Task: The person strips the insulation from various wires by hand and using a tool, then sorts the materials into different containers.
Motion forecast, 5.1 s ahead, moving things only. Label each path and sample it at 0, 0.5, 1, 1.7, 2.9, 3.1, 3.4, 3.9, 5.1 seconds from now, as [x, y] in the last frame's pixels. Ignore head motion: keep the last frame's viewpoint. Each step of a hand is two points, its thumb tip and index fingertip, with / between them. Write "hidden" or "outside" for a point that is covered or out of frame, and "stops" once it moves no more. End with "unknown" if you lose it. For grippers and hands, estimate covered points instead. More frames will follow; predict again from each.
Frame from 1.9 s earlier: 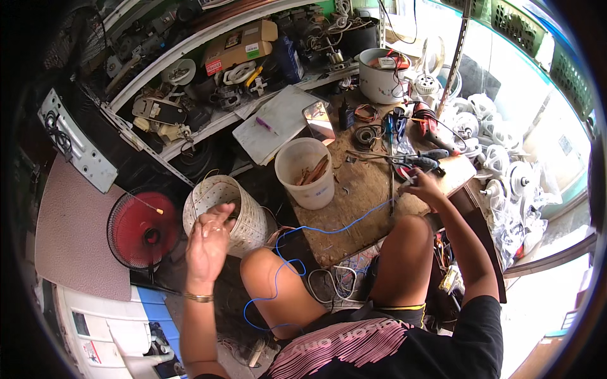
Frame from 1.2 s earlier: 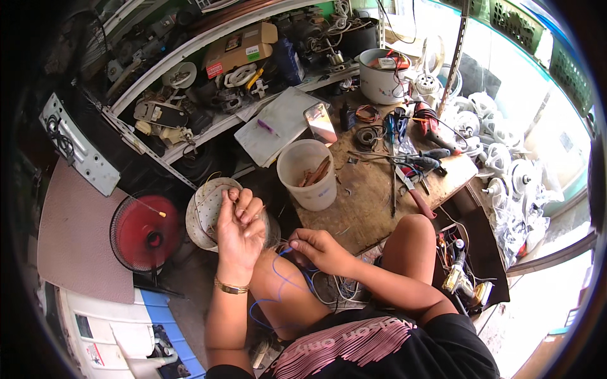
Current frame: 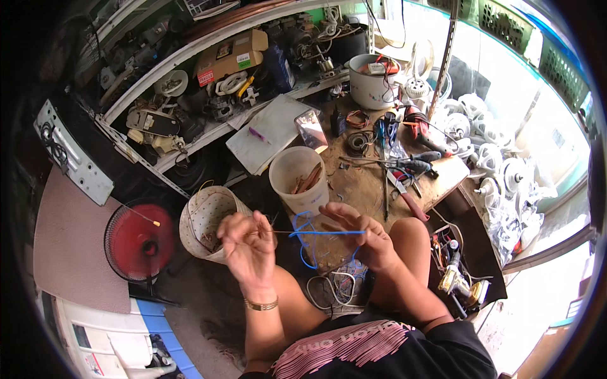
blue insulated wire: [308, 233] [321, 232] [334, 234] [380, 263] [361, 274] [363, 277] [372, 288] [373, 284] [370, 270]
bare copper wire strands: [281, 232] [268, 246] [215, 257] [213, 274] [289, 247] hidden hidden hidden [335, 270]
left hand: [222, 224]/[224, 237] [262, 248]/[255, 244] [187, 262]/[180, 264] [154, 271]/[161, 273] [281, 260]/[277, 263] [235, 248]/[243, 258] [165, 253]/[171, 267] [304, 294]/[298, 270] [352, 272]/[346, 252]
right hand: [352, 232]/[343, 241] [428, 163]/[427, 178] [491, 163]/[490, 170] [501, 196]/[502, 195] [298, 283]/[294, 275] [292, 285]/[287, 276] [310, 289]/[301, 279] [282, 287]/[275, 273] [391, 267]/[398, 266]

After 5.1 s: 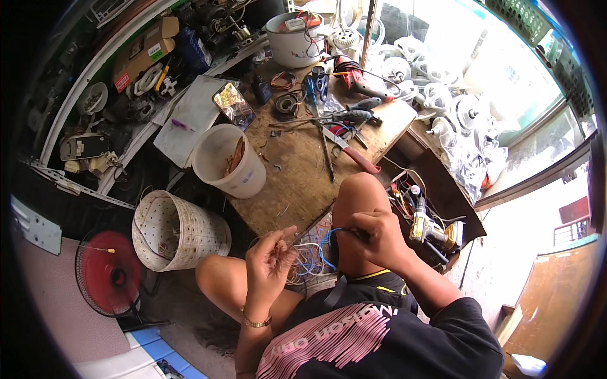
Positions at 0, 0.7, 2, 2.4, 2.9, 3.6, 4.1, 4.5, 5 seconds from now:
blue insulated wire: [322, 244] [328, 243] [321, 263] [315, 259] [316, 253] [323, 225] [412, 166] [400, 157] [337, 177]
bare copper wire strands: [283, 254] [306, 255] [297, 271] [297, 274] [303, 292] [250, 280] [157, 315] [241, 255] [277, 228]
left hand: [302, 253]/[291, 230] [323, 253]/[315, 250] [303, 257]/[303, 269] [298, 257]/[296, 268] [310, 263]/[298, 269] [233, 274]/[243, 283] [130, 308]/[136, 309] [221, 247]/[211, 252] [303, 220]/[291, 203]
right hand: [347, 236]/[354, 233] [339, 236]/[345, 232] [323, 257]/[326, 256] [318, 251]/[321, 245] [318, 241]/[322, 245] [390, 154]/[386, 158] [436, 128]/[436, 136] [418, 106]/[423, 120] [346, 154]/[343, 156]

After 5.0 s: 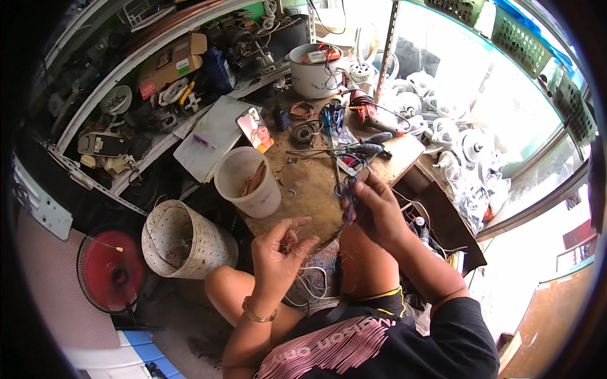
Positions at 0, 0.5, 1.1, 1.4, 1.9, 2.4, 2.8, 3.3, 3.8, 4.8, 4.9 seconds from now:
blue insulated wire: [348, 204] [326, 215] [328, 218] [319, 227] [375, 177] [307, 260] stops
bare copper wire strands: [292, 244] [297, 253] [289, 254] [288, 266] [243, 234] [203, 200] [291, 238] [257, 251] hidden hidden hidden
left hand: [317, 240]/[306, 224] [313, 240]/[308, 235] [300, 241]/[298, 241] [264, 233]/[269, 252] [103, 252]/[117, 266] [218, 223]/[222, 225] [294, 253]/[290, 220] [229, 250]/[243, 241] [274, 239]/[266, 212] [232, 240]/[241, 215] [231, 238]/[241, 213]
right hand: [358, 184]/[355, 185] [321, 224]/[329, 216] [309, 235]/[324, 221] [313, 232]/[325, 222] [373, 190]/[375, 175] [266, 285]/[258, 239] [291, 189]/[292, 192] [261, 252]/[262, 224] [252, 271]/[236, 235] [245, 269]/[227, 222] [236, 258]/[226, 213]

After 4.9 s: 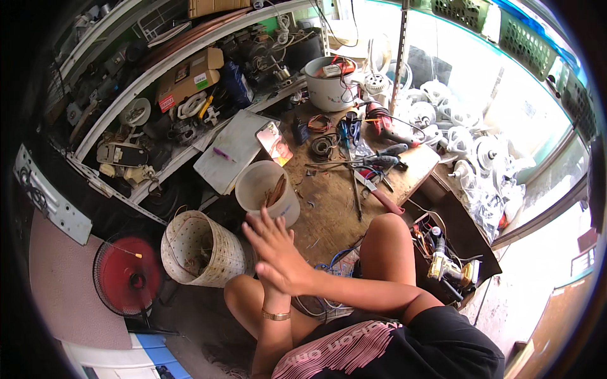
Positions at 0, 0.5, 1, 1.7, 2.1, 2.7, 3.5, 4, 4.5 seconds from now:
bare copper wire strands: hidden hidden hidden [273, 241] [266, 195] stops
left hand: [254, 246]/[264, 223] [254, 242]/[261, 214] [271, 240]/[277, 216] [270, 244]/[273, 225] [264, 175]/[262, 167] [330, 191]/[309, 177] [317, 253]/[293, 236] [346, 276]/[341, 253] [328, 297]/[333, 288]
right hand: [259, 265]/[250, 222] [265, 264]/[260, 222] [269, 232]/[269, 194] [275, 212]/[281, 173] [318, 237]/[334, 214] [393, 177]/[386, 171] [308, 201]/[305, 183] [386, 172]/[381, 167] [384, 172]/[385, 170]

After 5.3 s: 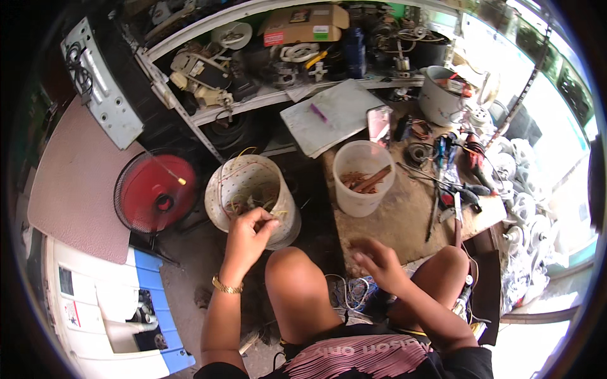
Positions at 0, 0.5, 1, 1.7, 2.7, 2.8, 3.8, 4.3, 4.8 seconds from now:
short yellow wire: [277, 215] [340, 242] [349, 250] [360, 235] [325, 254] [329, 254] [298, 231] [306, 220] [321, 215]
left hand: [274, 221]/[271, 223] [315, 241]/[317, 237] [323, 248]/[324, 238] [357, 245]/[359, 223] [308, 230]/[318, 246] [302, 225]/[311, 236] [291, 226]/[302, 229] [297, 199]/[302, 208] [324, 197]/[318, 206]
right hand: [356, 263]/[351, 249] [369, 251]/[348, 255] [374, 272]/[367, 270] [370, 265]/[362, 265] [386, 286]/[378, 288] [390, 281]/[385, 275] [397, 209]/[401, 202] [364, 152]/[395, 127] [363, 149]/[389, 129]

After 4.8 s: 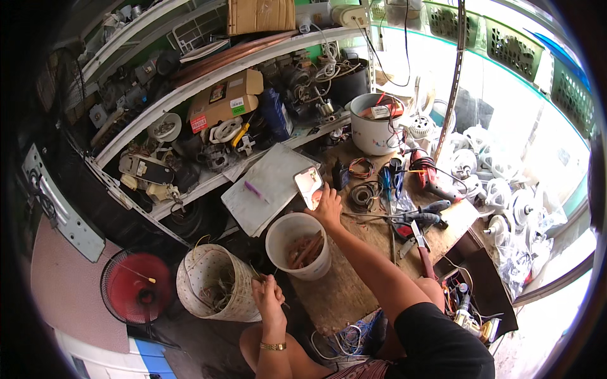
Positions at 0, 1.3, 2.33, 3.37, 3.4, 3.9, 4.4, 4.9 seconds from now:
short yellow wire: [272, 292] [344, 312] [350, 291] [351, 297] [350, 298] [347, 301] [334, 305] [355, 306]
red-handled knife: [422, 249] [422, 249] [419, 242] [352, 317] [352, 317] [386, 291] [373, 286] [349, 329]
left hand: [271, 275]/[268, 283] [342, 317]/[351, 318] [342, 313]/[346, 315] [339, 316]/[341, 316] [339, 317]/[340, 316] [339, 319]/[338, 315] [330, 323]/[327, 326] [336, 330]/[331, 332]
right hand: [309, 210]/[329, 181] [348, 309]/[344, 304] [412, 250]/[426, 236] [351, 316]/[348, 305] [350, 317]/[348, 306] [367, 286]/[365, 287] [363, 291]/[365, 282] [344, 329]/[341, 319]

